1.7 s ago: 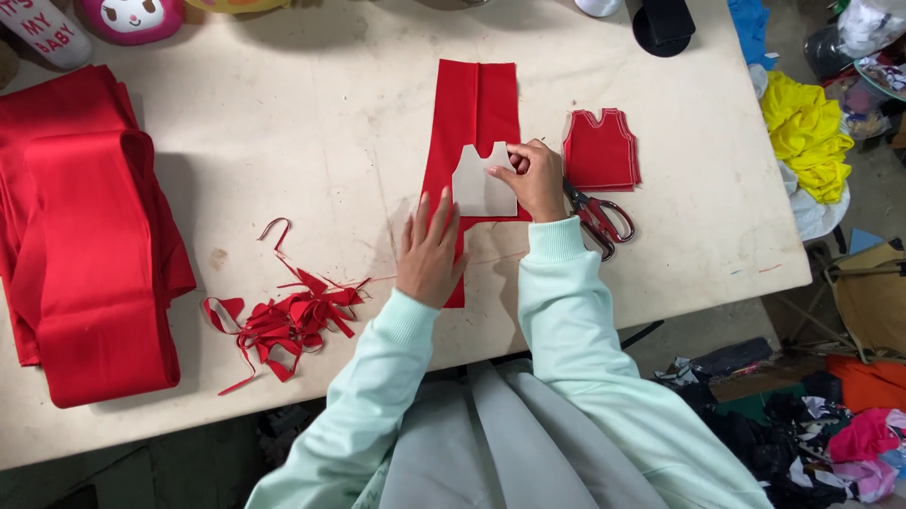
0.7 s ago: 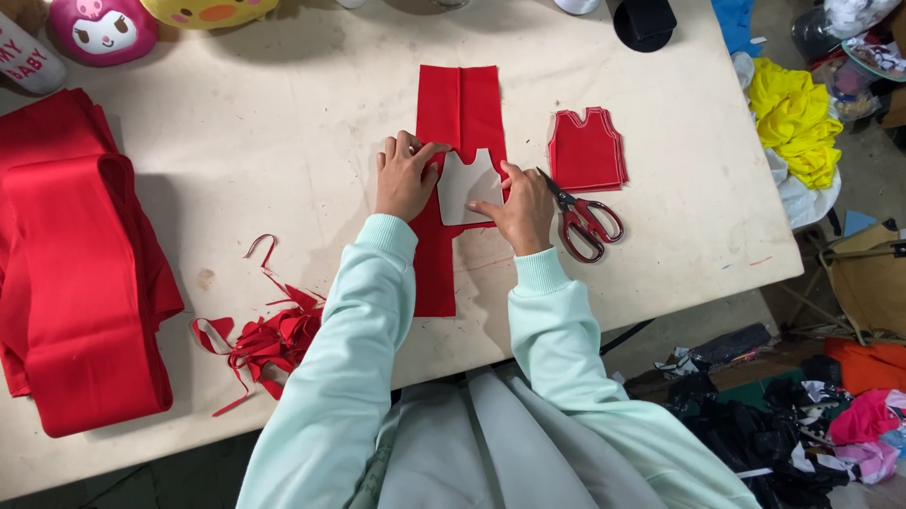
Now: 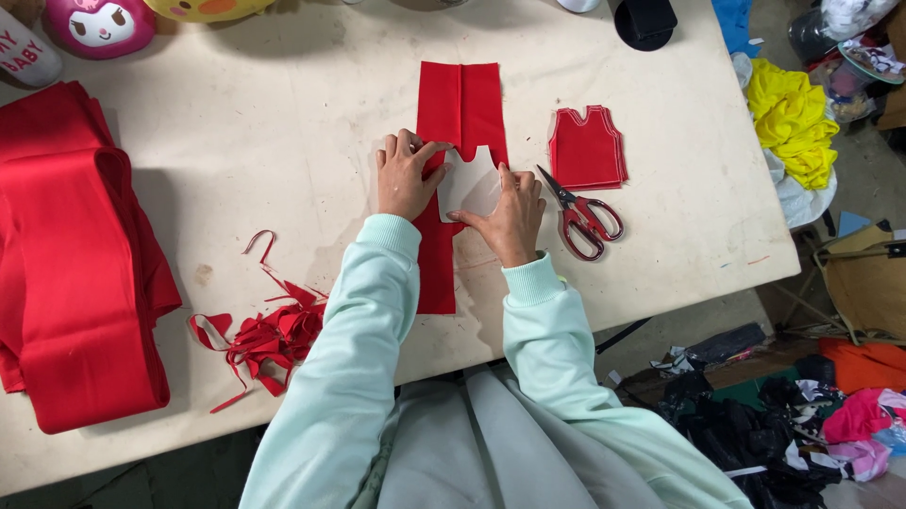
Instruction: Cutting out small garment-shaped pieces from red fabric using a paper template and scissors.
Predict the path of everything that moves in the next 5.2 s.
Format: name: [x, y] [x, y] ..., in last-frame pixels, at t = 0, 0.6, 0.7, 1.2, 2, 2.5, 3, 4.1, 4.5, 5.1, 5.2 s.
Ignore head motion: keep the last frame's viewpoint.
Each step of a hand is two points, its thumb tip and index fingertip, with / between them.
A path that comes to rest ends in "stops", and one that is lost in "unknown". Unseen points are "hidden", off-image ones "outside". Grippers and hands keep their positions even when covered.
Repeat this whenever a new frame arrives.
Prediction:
white vest-shaped paper template: [470, 185] [503, 126] [492, 106] [463, 65] [465, 99] [465, 100] [467, 99] [465, 100] [474, 93] [474, 176] [466, 174]
left hand: [445, 164]/[445, 151] [438, 162]/[441, 153] [437, 160]/[444, 148] [412, 163]/[421, 141] [434, 157]/[442, 121] [434, 156]/[456, 133] [438, 152]/[456, 134] [434, 152]/[457, 137] [431, 149]/[457, 134] [436, 142]/[453, 134] [447, 146]/[453, 134]
right hand: [455, 218]/[502, 169] [528, 135]/[539, 114] [513, 113]/[525, 95] [484, 73]/[479, 67] [474, 113]/[478, 85] [468, 116]/[476, 60] [469, 117]/[485, 65] [465, 117]/[493, 70] [492, 91]/[512, 65] [486, 162]/[497, 141] [475, 158]/[496, 145]

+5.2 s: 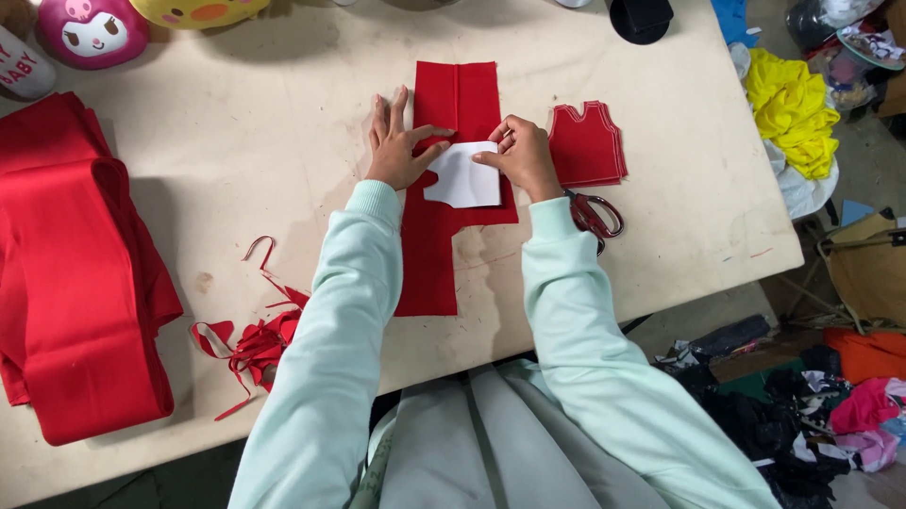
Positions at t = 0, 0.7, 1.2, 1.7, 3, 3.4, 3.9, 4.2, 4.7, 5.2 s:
white vest-shaped paper template: [464, 174] [458, 169] [460, 168] [460, 166] [460, 167] [460, 165] [459, 167] [460, 167] [458, 170] [463, 146]
notched red fabric piece: [452, 158] [452, 158] [452, 158] [452, 158] [452, 158] [452, 158] [452, 158] [453, 160] [455, 156] [430, 157]
left hand: [444, 146]/[450, 134] [445, 157]/[448, 135] [446, 156]/[448, 135] [446, 155]/[448, 135] [448, 153]/[450, 138] [447, 152]/[449, 138] [443, 146]/[446, 135] [433, 107]/[432, 82] [435, 112]/[445, 89] [381, 120]/[375, 84]
right hand: [473, 158]/[494, 144] [465, 154]/[490, 136] [467, 153]/[492, 123] [467, 152]/[492, 122] [473, 154]/[491, 121] [474, 153]/[491, 121] [472, 154]/[490, 122] [473, 154]/[489, 126] [474, 156]/[489, 140] [483, 142]/[494, 143]

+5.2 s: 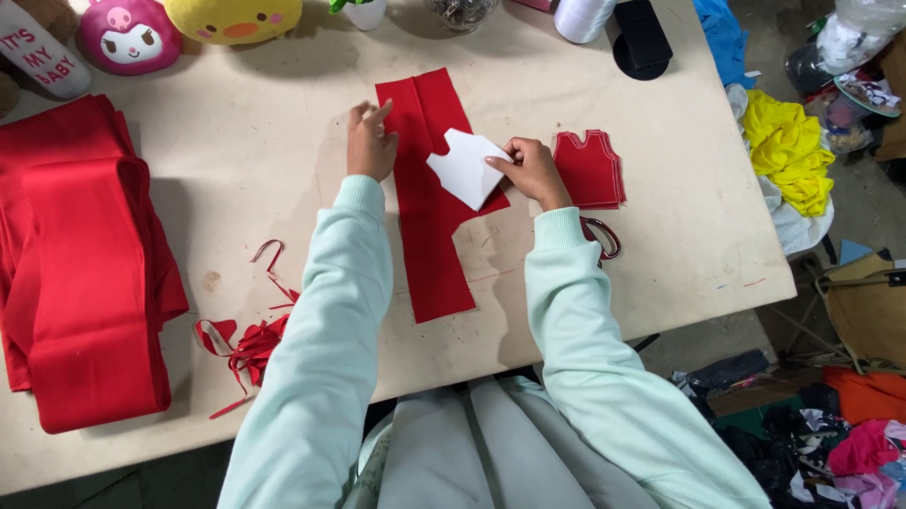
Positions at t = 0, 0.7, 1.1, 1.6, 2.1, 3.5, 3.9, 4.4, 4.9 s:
white vest-shaped paper template: [470, 167] [470, 160] [471, 158] [472, 158] [471, 162] [458, 203] [454, 215] stops
notched red fabric piece: [437, 175] [435, 179] [435, 179] [435, 180] [434, 189] [432, 203] stops
left hand: [393, 138]/[390, 105] [471, 296]/[443, 245] [438, 285]/[442, 243] [425, 301]/[441, 273] [450, 313]/[454, 297] [450, 332]/[447, 325] [439, 279]/[434, 247] stops
right hand: [490, 163]/[500, 165] [494, 156]/[503, 163] [495, 155]/[502, 162] [495, 156]/[503, 163] [496, 156]/[503, 163] [486, 206]/[490, 203] [480, 220]/[487, 221] [489, 224]/[501, 224] [463, 233]/[467, 218]

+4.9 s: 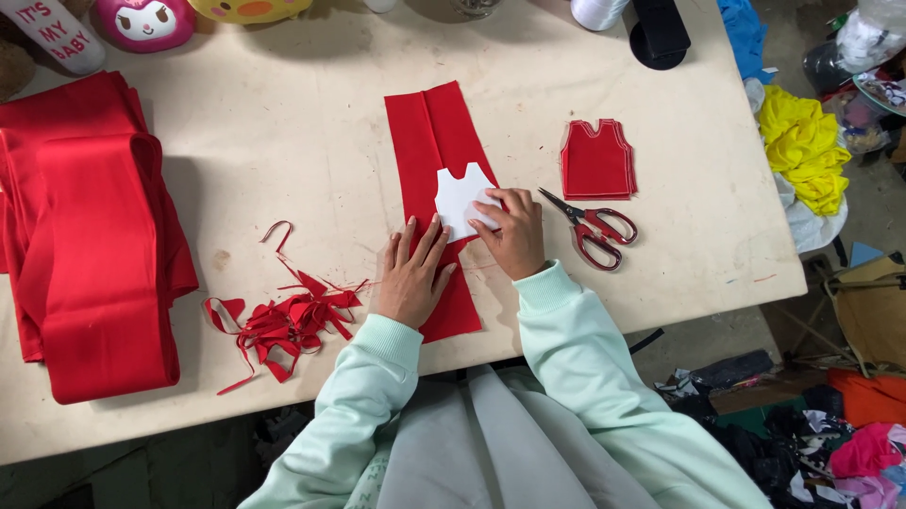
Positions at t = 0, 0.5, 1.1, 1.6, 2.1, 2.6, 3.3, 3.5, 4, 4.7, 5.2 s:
white vest-shaped paper template: [469, 202] [471, 202] [469, 201] [468, 202] [499, 150] [431, 127] [437, 136] [450, 161] [467, 197] stops
left hand: [452, 264]/[450, 230] [437, 208]/[434, 191] [432, 187]/[431, 173] [434, 186]/[431, 175] [420, 190]/[429, 175] [422, 192]/[431, 172] [420, 199]/[429, 182] [422, 194]/[420, 177] [461, 225]/[451, 195] [454, 235]/[444, 197] [448, 231]/[446, 200]
right hand: [471, 218]/[477, 204] [466, 219]/[487, 189] [467, 222]/[493, 185] [467, 222]/[497, 186] [496, 167]/[521, 139] [437, 146]/[447, 103] [444, 154]/[450, 108] [454, 177]/[459, 132] [496, 199]/[490, 177] [489, 224]/[489, 204] [490, 220]/[490, 201]

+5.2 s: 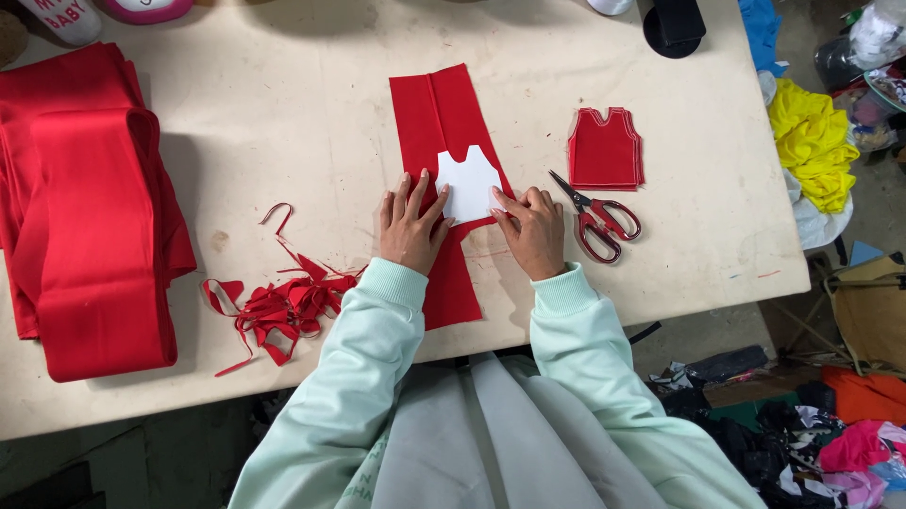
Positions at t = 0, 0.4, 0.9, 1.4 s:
white vest-shaped paper template: [469, 187] [468, 187] [471, 189] [440, 158]
left hand: [451, 219]/[449, 188] [447, 219]/[450, 189] [480, 235]/[453, 187] [446, 190]/[448, 195]
right hand: [494, 210]/[494, 191] [493, 211]/[496, 191] [487, 211]/[504, 189] [480, 201]/[494, 165]

